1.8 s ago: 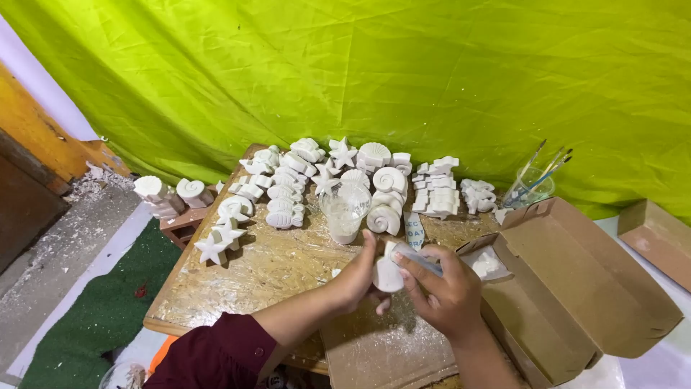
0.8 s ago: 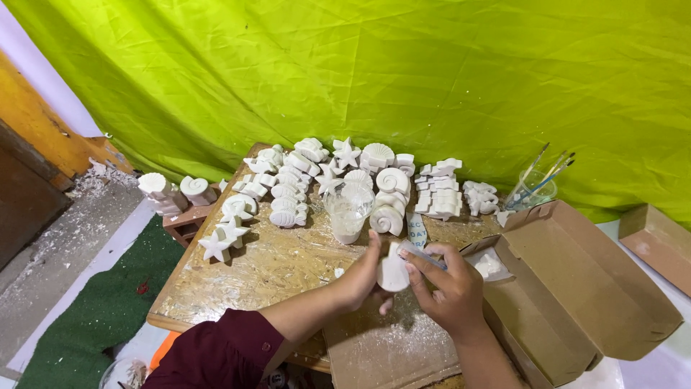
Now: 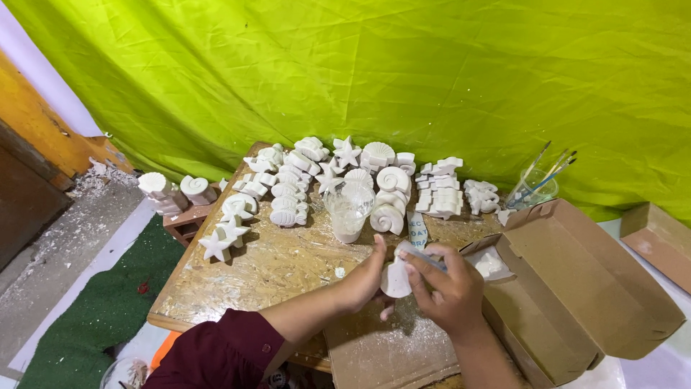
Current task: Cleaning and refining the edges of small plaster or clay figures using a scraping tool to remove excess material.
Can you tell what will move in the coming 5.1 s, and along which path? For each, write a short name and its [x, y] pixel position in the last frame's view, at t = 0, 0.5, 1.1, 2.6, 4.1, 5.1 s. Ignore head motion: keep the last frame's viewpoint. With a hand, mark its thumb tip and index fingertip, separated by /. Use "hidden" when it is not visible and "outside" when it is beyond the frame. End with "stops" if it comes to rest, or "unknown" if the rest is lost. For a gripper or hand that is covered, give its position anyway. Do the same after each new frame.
white plaster spiral shell: [396, 273] [393, 269] [389, 246] [393, 248] [394, 260] [390, 252]
gray rolled scraping tool: [420, 258] [422, 253] [403, 268] [467, 255] [423, 255] [408, 265]
left hand: [383, 237]/[417, 276] [375, 230]/[413, 259] [364, 223]/[406, 240] [394, 247]/[401, 240] [377, 227]/[418, 247] [358, 218]/[409, 247]
right hand: [412, 267]/[409, 253] [415, 265]/[411, 248] [392, 278]/[390, 260] [459, 265]/[460, 249] [415, 266]/[411, 252] [399, 274]/[394, 258]

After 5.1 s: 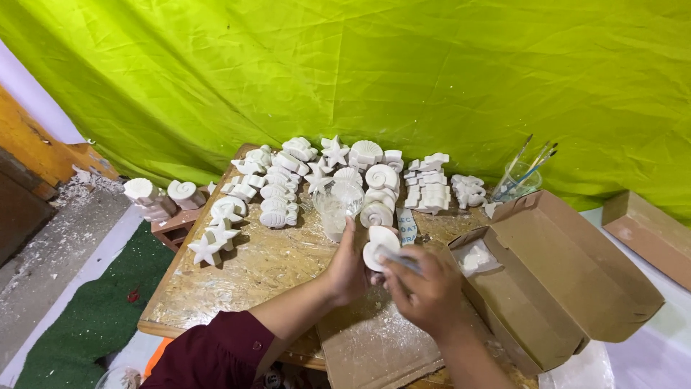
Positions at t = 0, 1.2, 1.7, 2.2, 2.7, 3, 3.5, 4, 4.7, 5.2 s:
white plaster spiral shell: [380, 249] [383, 265] [381, 256] [389, 247] [390, 251] [397, 263] [397, 264] [388, 241] [390, 244] [391, 255]
gray rolled scraping tool: [398, 260] [414, 260] [409, 266] [409, 267] [409, 268] [426, 250] [421, 255] [420, 256] [406, 258] [413, 249]
left hand: [348, 216]/[399, 243] [356, 228]/[401, 254] [353, 219]/[404, 243] [374, 229]/[407, 229] [380, 234]/[407, 230] [386, 246]/[409, 241] [387, 245]/[413, 243] [375, 229]/[394, 224] [379, 228]/[405, 226] [388, 235]/[408, 231]
right hand: [390, 270]/[384, 254] [406, 268]/[402, 256] [400, 271]/[393, 257] [397, 274]/[393, 262] [397, 275]/[395, 263] [420, 262]/[424, 248] [415, 264]/[414, 250] [410, 262]/[411, 250] [393, 266]/[392, 250] [400, 257]/[402, 241]

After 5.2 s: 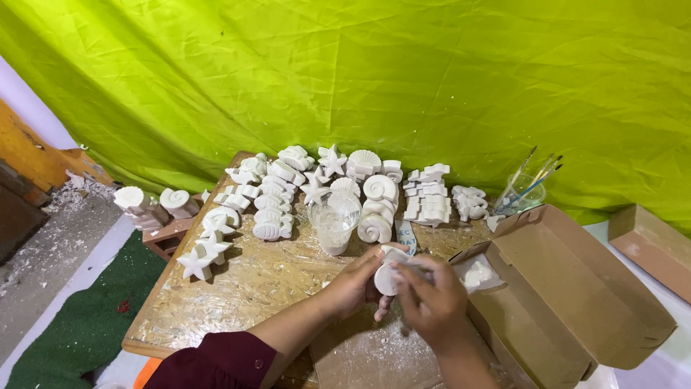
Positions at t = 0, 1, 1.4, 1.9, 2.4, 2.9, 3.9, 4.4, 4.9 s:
left hand: [385, 253]/[407, 247] [387, 262]/[407, 258] [388, 259]/[406, 258] [391, 251]/[412, 253] [386, 259]/[405, 262] [378, 246]/[403, 241] [373, 243]/[406, 246] [374, 246]/[406, 250] [376, 246]/[398, 273]
right hand: [397, 277]/[400, 260] [410, 275]/[409, 259] [399, 277]/[404, 262] [398, 273]/[404, 259] [403, 275]/[415, 260] [403, 274]/[411, 263] [400, 281]/[401, 264] [405, 276]/[409, 265] [408, 273]/[412, 261]

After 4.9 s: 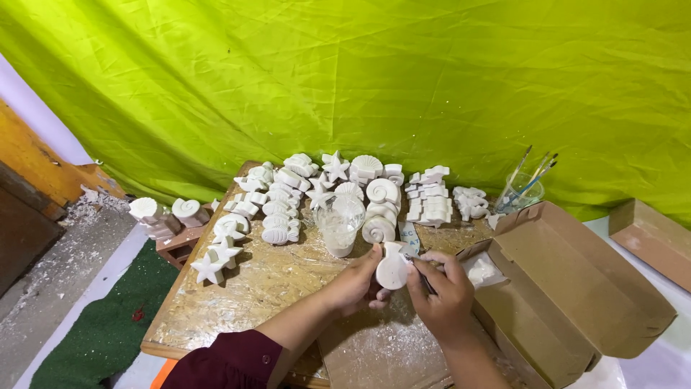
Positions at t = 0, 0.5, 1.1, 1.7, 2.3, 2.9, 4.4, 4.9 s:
white plaster spiral shell: [393, 267] [397, 276] [390, 263] [389, 256] [385, 252] [391, 261] [398, 258] [399, 258]
gray rolled scraping tool: [422, 266] [426, 266] [415, 264] [407, 276] [412, 281] [438, 320] [447, 325] [447, 325]
left hand: [381, 245]/[402, 271] [387, 251]/[404, 288] [376, 241]/[407, 258] [373, 238]/[401, 255] [376, 240]/[391, 232] [384, 250]/[402, 238] [390, 264]/[398, 247] [395, 282]/[397, 243]
right hand: [412, 269]/[415, 258] [414, 267]/[419, 257] [405, 274]/[410, 262] [395, 284]/[396, 272] [419, 279]/[411, 276] [427, 336]/[425, 313] outside outside

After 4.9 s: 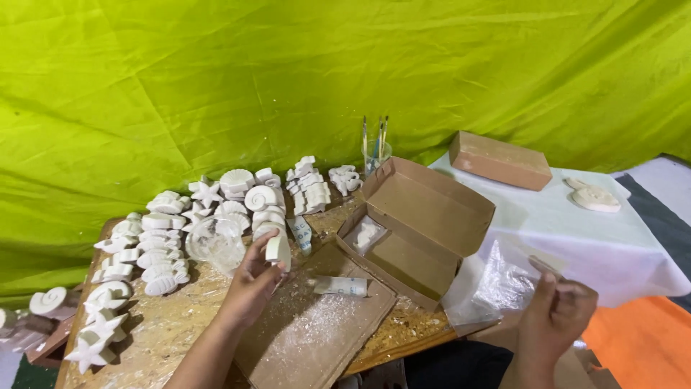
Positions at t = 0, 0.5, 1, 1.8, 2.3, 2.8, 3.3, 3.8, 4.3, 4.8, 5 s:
white plaster spiral shell: [279, 247] [278, 271] [292, 281] [325, 291] [318, 305] [367, 274] [366, 274] [331, 256] [292, 251] [294, 251] [290, 258]
small clear plastic bag: [516, 276] [373, 292] [327, 294] [315, 290] [306, 276] [291, 285] [288, 294] [296, 304] [289, 313] stops
left hand: [282, 270]/[274, 234] [288, 290]/[276, 253] [299, 302]/[289, 259] [288, 272]/[280, 241] [283, 262]/[278, 241] [272, 255]/[277, 247] [273, 257]/[272, 251] [287, 271]/[286, 268] [283, 270]/[273, 270] [281, 264]/[277, 271] [271, 256]/[269, 263]
right hand: [551, 275]/[560, 289] [390, 307]/[403, 313] [343, 295]/[349, 270] [327, 298]/[326, 282] [317, 316]/[314, 297] [380, 272]/[378, 264] [376, 274]/[378, 263] [333, 258]/[333, 243] [291, 250]/[291, 239] [293, 243]/[294, 236] [287, 251]/[287, 245]

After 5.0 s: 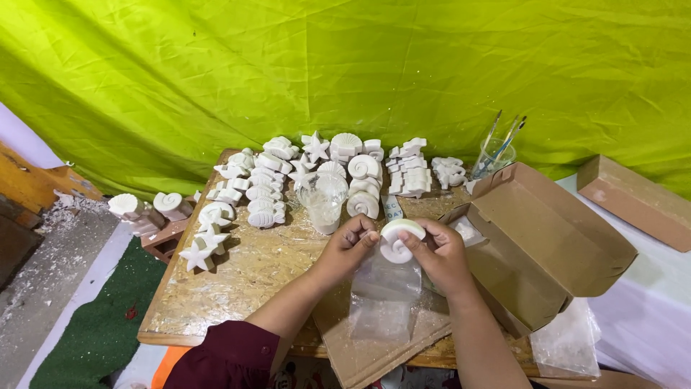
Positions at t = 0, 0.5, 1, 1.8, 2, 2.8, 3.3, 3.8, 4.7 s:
white plaster spiral shell: [401, 240] [403, 240] [395, 243] [388, 264] [382, 260] [393, 241] [390, 252] [387, 254] [382, 246]
small clear plastic bag: [384, 290] [382, 298] [371, 300] [372, 309] [364, 307] [395, 280] [383, 284] [387, 272] [385, 264]
left hand: [378, 231]/[373, 237] [380, 235]/[364, 244] [371, 227]/[370, 238] [379, 230]/[376, 237] [374, 224]/[370, 232] [396, 265]/[398, 255] [392, 247]/[397, 243] [379, 226]/[391, 224] [364, 222]/[384, 217]
right hand: [401, 232]/[400, 226] [404, 227]/[401, 224] [397, 233]/[393, 227] [391, 249]/[380, 237] [381, 274]/[377, 242] [397, 242]/[398, 220] [410, 227]/[418, 233] [406, 225]/[415, 223] [372, 253]/[398, 224]

